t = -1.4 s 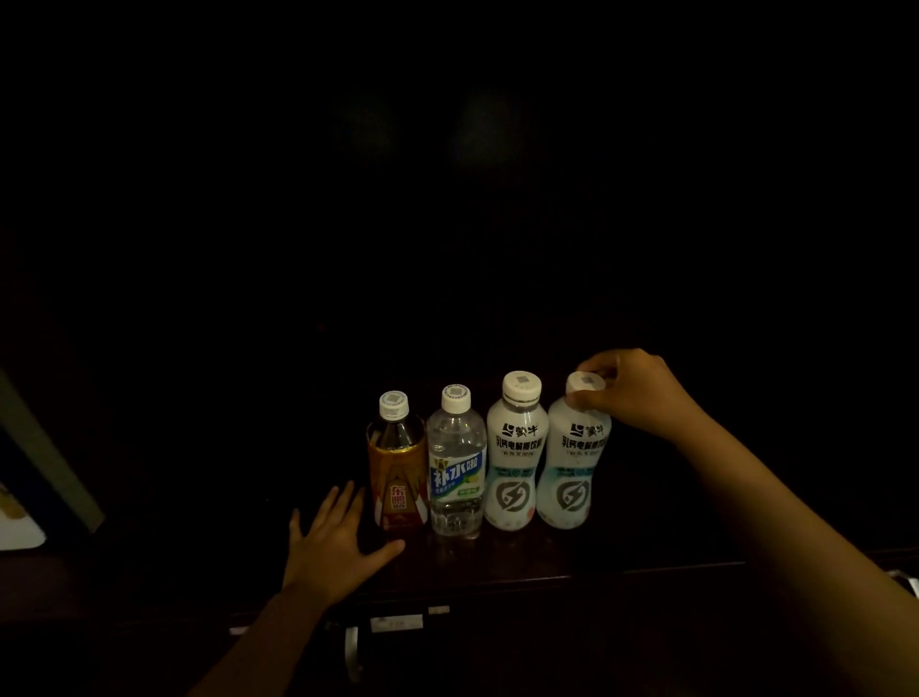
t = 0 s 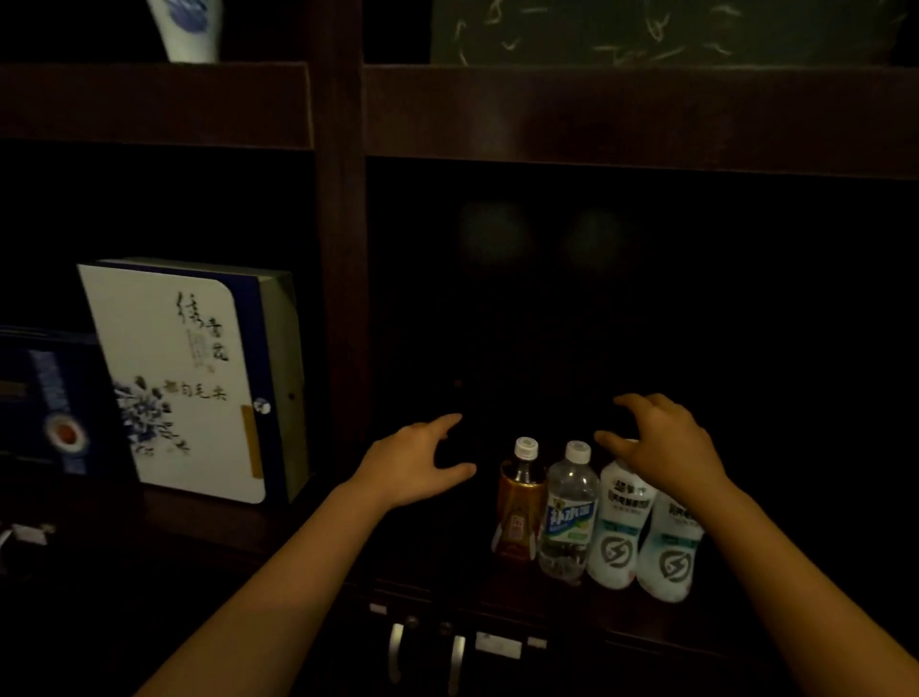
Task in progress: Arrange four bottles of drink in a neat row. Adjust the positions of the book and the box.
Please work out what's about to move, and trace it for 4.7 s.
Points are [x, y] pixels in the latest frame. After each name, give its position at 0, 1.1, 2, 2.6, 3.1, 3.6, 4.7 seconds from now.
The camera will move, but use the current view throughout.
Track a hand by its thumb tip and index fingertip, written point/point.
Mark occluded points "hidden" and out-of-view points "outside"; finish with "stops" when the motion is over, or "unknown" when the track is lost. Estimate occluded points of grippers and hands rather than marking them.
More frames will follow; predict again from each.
white book-shaped box with blue flowers: [189, 381] [189, 381] [206, 377] [200, 381] [234, 388] [142, 364] [142, 364]
dark blue tea box: [36, 402] [36, 402] [36, 402] [36, 402] [36, 402] [54, 405] [45, 404]
left hand: [470, 465]/[455, 403] [22, 387]/[36, 337] [122, 303]/[120, 268] [108, 303]/[111, 268] [4, 280]/[6, 261] outside outside
right hand: [589, 434]/[612, 393] [171, 401]/[222, 343] [262, 339]/[307, 321] [236, 340]/[280, 320] [227, 342]/[276, 316] [6, 332]/[15, 285] [65, 350]/[78, 347]

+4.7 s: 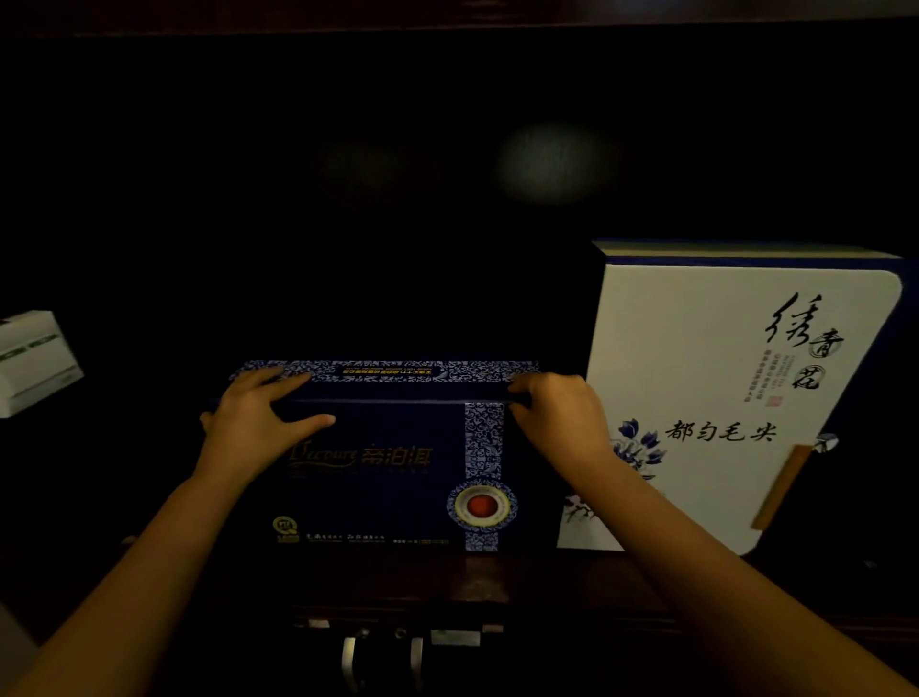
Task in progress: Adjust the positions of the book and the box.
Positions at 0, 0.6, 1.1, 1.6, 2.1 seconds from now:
dark blue tea box: [385, 463] [403, 461] [403, 462] stops
left hand: [325, 421]/[298, 371] [343, 420]/[318, 371] [332, 422]/[315, 366] [348, 421]/[319, 366] [391, 425]/[358, 367]
right hand: [518, 395]/[511, 386] [550, 454]/[542, 432] [544, 440]/[536, 404] [517, 429]/[531, 411] [529, 425]/[540, 409]

